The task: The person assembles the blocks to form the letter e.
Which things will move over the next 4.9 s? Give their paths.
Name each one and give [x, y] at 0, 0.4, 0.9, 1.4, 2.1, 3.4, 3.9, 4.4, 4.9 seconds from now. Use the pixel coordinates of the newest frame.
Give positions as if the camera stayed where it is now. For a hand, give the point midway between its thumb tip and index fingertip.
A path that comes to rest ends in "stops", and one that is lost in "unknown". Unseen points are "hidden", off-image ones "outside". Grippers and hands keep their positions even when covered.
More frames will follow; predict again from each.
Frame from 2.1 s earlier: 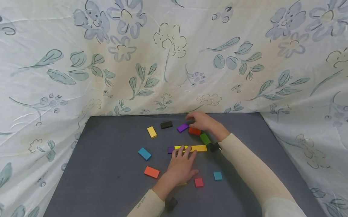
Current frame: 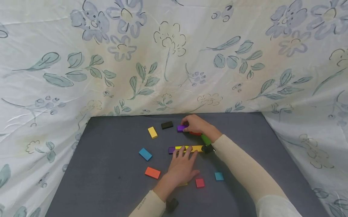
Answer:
left hand: [200, 162] [200, 162] [200, 162] [200, 162] [201, 160] [165, 123] [168, 121] stops
right hand: [183, 129] [183, 130] [183, 131] [183, 129] [187, 128] [191, 150] [189, 154] stops

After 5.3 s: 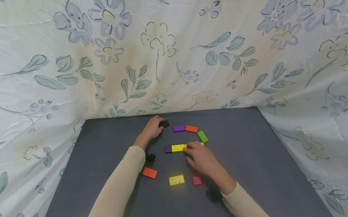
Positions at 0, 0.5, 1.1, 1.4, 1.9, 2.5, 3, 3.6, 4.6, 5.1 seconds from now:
black rectangular block: [164, 124] [163, 126] [164, 128] [164, 129] [166, 130] [167, 131] [167, 131] [170, 139] stops
left hand: [165, 124] [165, 125] [166, 128] [166, 129] [168, 130] [169, 132] [170, 132] [173, 140] [173, 137] [159, 126]
right hand: [186, 155] [185, 156] [185, 157] [185, 157] [185, 157] [185, 157] [186, 156] [192, 163] stops

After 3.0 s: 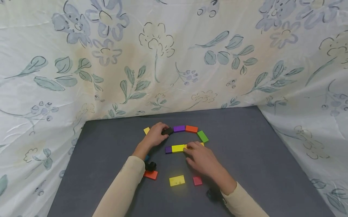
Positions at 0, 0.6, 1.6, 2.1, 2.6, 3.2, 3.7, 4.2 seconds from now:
black rectangular block: [167, 131] [170, 139] stops
pale yellow rectangular block: [147, 131] [147, 131] [147, 131] [147, 131] [147, 131] [156, 144] stops
left hand: [170, 132] [173, 140] [173, 137] [159, 126] [147, 133] [150, 140] stops
right hand: [186, 156] [192, 163] stops

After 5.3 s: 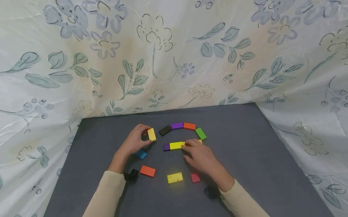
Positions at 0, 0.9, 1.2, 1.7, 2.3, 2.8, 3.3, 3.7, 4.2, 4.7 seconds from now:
pale yellow rectangular block: [152, 134] [156, 139] stops
left hand: [152, 136] [157, 140] [159, 141] [160, 142] [160, 142] [160, 142] [160, 142] [160, 142] [154, 138] [142, 138]

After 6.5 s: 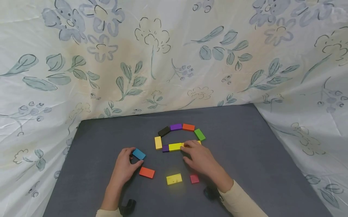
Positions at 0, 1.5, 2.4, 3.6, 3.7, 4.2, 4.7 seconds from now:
blue rectangular block: [139, 154] [146, 155] [153, 156] [159, 156] stops
left hand: [139, 156] [146, 156] [154, 156] [161, 156] stops

